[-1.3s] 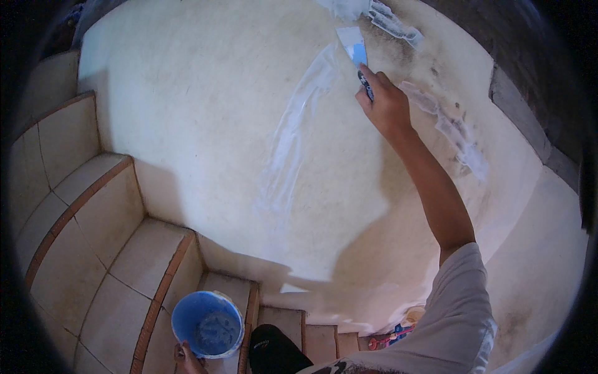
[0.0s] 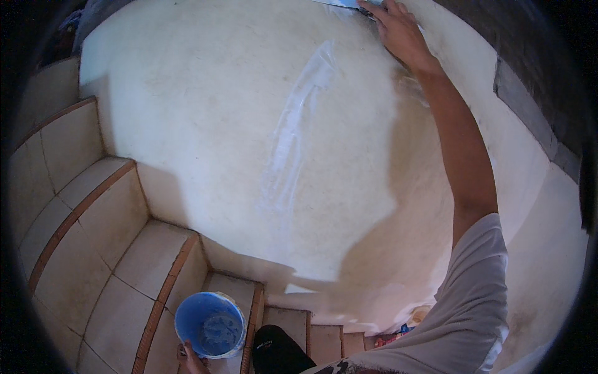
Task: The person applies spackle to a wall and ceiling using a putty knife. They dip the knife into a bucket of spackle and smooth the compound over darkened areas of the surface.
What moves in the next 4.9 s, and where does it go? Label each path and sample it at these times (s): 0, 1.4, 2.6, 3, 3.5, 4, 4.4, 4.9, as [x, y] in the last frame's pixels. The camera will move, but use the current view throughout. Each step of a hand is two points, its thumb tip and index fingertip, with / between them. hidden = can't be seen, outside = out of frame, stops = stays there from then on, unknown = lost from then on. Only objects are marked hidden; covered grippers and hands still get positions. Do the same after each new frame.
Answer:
blue putty knife: [351, 5] [391, 13] [412, 30] [383, 15] [409, 13] [401, 13] [422, 38] [419, 47]
right hand: [381, 21]/[365, 3] [414, 34]/[403, 16] [433, 55]/[422, 35] [411, 36]/[398, 17] [431, 40]/[422, 22] [421, 36]/[412, 17] [437, 66]/[430, 45] [437, 75]/[429, 54]

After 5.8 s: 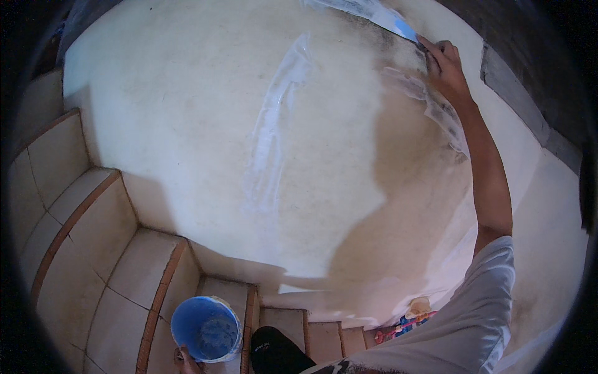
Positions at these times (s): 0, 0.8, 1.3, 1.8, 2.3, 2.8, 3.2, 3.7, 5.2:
blue putty knife: [406, 30] [387, 10] [434, 55] [419, 48] [389, 9] [417, 25] outside [391, 31] [440, 220]
blue spackle bucket: [206, 329] [205, 328] [204, 329] [205, 329] [205, 328] [207, 327] [206, 327] [208, 328] [339, 308]
left hand: [181, 345]/[182, 344] [179, 344]/[181, 345] [179, 344]/[180, 343] [180, 343]/[180, 342] [179, 343]/[180, 342] [181, 343]/[182, 343] [181, 344]/[183, 345] [185, 344]/[185, 343] [315, 326]/[315, 334]
right hand: [431, 57]/[418, 37] [404, 23]/[391, 5] [448, 82]/[442, 62] [439, 75]/[431, 55] [409, 29]/[401, 10] [434, 51]/[428, 32] [394, 5]/outside [392, 52]/[393, 32] [451, 242]/[451, 228]

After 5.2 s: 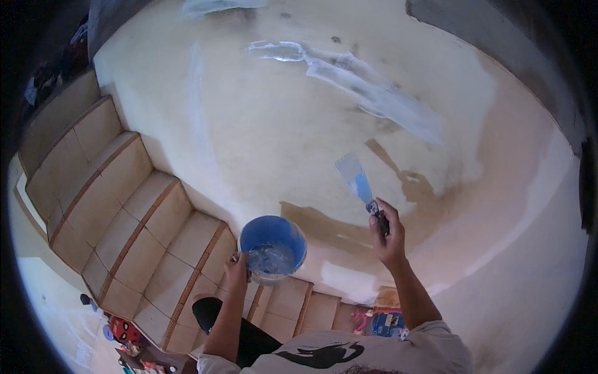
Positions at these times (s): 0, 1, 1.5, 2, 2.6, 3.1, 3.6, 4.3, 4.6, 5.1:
blue putty knife: [363, 188] [352, 85] [370, 95] [333, 63] [344, 67] [338, 79] [347, 81] [339, 122] [296, 242] [287, 258]
left hand: [244, 252]/[243, 260] [246, 252]/[247, 257] [246, 252]/[246, 257] [246, 252]/[248, 259] [247, 251]/[249, 258] [249, 251]/[249, 256] [250, 251]/[251, 258] [248, 248]/[248, 253] [249, 253]/[248, 259] [256, 257]/[251, 263]
right hand: [373, 218]/[378, 202] [363, 117]/[365, 99] [372, 130]/[377, 109] [359, 87]/[351, 68] [371, 88]/[361, 71] [371, 99]/[355, 81] [380, 98]/[366, 82] [354, 153]/[351, 134] [314, 244]/[310, 238] [298, 260]/[300, 260]

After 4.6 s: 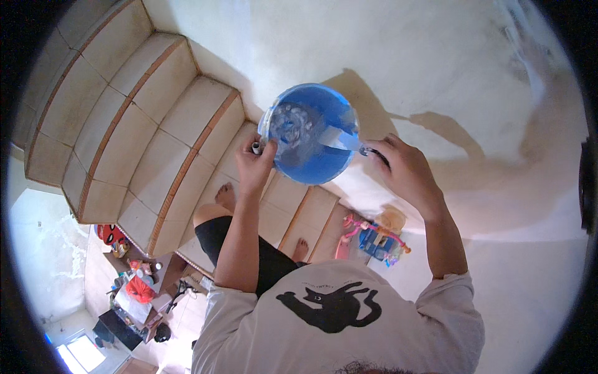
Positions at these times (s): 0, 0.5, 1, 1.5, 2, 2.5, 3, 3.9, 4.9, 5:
blue putty knife: [349, 142] [318, 153] [317, 152] [339, 137] [438, 68] hidden hidden hidden hidden hidden
left hand: [273, 139]/[269, 146] [284, 147]/[274, 153] [281, 147]/[271, 156] [280, 136]/[275, 145] [271, 135]/[269, 142] [272, 130]/[271, 140] stops
right hand: [375, 154]/[371, 143] [332, 159]/[333, 159] [331, 159]/[333, 152] [358, 159]/[359, 146] [460, 110]/[457, 99] unknown

